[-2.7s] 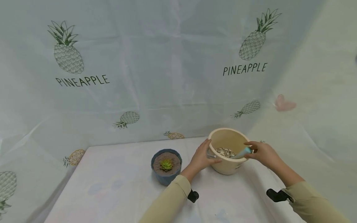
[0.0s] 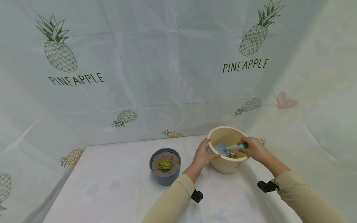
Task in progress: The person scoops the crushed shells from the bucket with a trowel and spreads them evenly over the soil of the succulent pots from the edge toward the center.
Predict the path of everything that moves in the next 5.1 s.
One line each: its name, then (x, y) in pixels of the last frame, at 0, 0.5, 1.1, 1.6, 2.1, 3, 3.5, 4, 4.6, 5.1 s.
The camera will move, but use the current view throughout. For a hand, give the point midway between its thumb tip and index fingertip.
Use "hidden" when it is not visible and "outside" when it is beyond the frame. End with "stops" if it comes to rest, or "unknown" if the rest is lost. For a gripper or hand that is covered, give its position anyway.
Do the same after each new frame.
light blue trowel: (230, 148) (229, 150) (231, 151) (234, 150) (237, 151) (240, 150) (240, 146) (228, 145) (204, 151) (188, 157)
left hand: (218, 148) (218, 148) (217, 148) (218, 147) (218, 148) (214, 148) (207, 149) (191, 150) (163, 158) (151, 164)
right hand: (241, 150) (242, 150) (245, 149) (249, 147) (255, 148) (261, 151) (262, 148) (249, 146) (224, 149) (207, 154)

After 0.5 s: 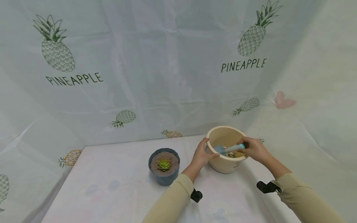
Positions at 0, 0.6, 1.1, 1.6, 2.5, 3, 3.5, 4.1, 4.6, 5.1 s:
light blue trowel: (228, 150) (230, 150) (232, 150) (235, 150) (238, 149) (238, 146) (227, 145) (203, 150) (187, 156) (177, 160)
left hand: (216, 147) (216, 147) (216, 147) (217, 148) (212, 148) (205, 149) (190, 150) (162, 158) (150, 164) (153, 170)
right hand: (240, 150) (243, 148) (248, 147) (253, 147) (259, 150) (260, 147) (248, 146) (223, 149) (206, 154) (194, 156)

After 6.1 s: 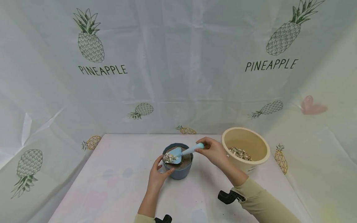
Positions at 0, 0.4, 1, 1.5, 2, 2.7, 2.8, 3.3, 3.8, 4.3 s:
right hand: (197, 149) (196, 151) (197, 155) (193, 147) (192, 143) (194, 145) (193, 144) stops

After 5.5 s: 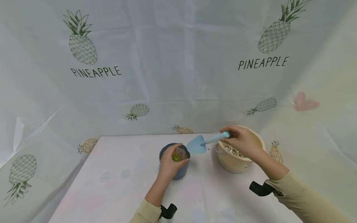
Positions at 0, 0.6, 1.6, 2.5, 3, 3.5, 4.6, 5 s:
light blue trowel: (207, 142) (237, 138) (252, 145) (249, 144) (241, 145) (239, 149) (244, 152) (247, 151)
left hand: (187, 153) (216, 149) (230, 147) stops
right hand: (223, 138) (258, 137) (269, 144) (260, 142) (252, 146) (253, 149) (259, 150) (264, 148)

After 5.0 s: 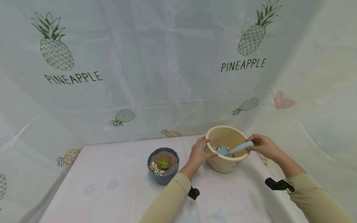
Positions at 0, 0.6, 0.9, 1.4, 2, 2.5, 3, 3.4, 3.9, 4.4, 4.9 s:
light blue trowel: (233, 151) (236, 150) (236, 151) (236, 149) (239, 147) (234, 143) (217, 143) (204, 146) (188, 151) (178, 154) (172, 155)
left hand: (216, 148) (216, 148) (216, 148) (215, 149) (212, 148) (202, 147) (179, 151) (161, 157) (149, 165) (152, 167) (153, 165)
right hand: (249, 147) (256, 147) (258, 148) (258, 149) (262, 147) (258, 142) (239, 141) (224, 142) (208, 146) (195, 148) (186, 147)

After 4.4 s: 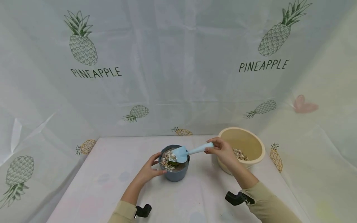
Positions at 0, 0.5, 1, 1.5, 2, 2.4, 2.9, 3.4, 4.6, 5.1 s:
light blue trowel: (190, 152) (184, 152) (181, 151) (179, 151) (178, 149) (177, 148) (177, 149) (176, 147) (176, 150) (181, 148)
right hand: (208, 147) (198, 145) (193, 143) (189, 141) (187, 138) (186, 137) (185, 137) (184, 137) (184, 139) (192, 138)

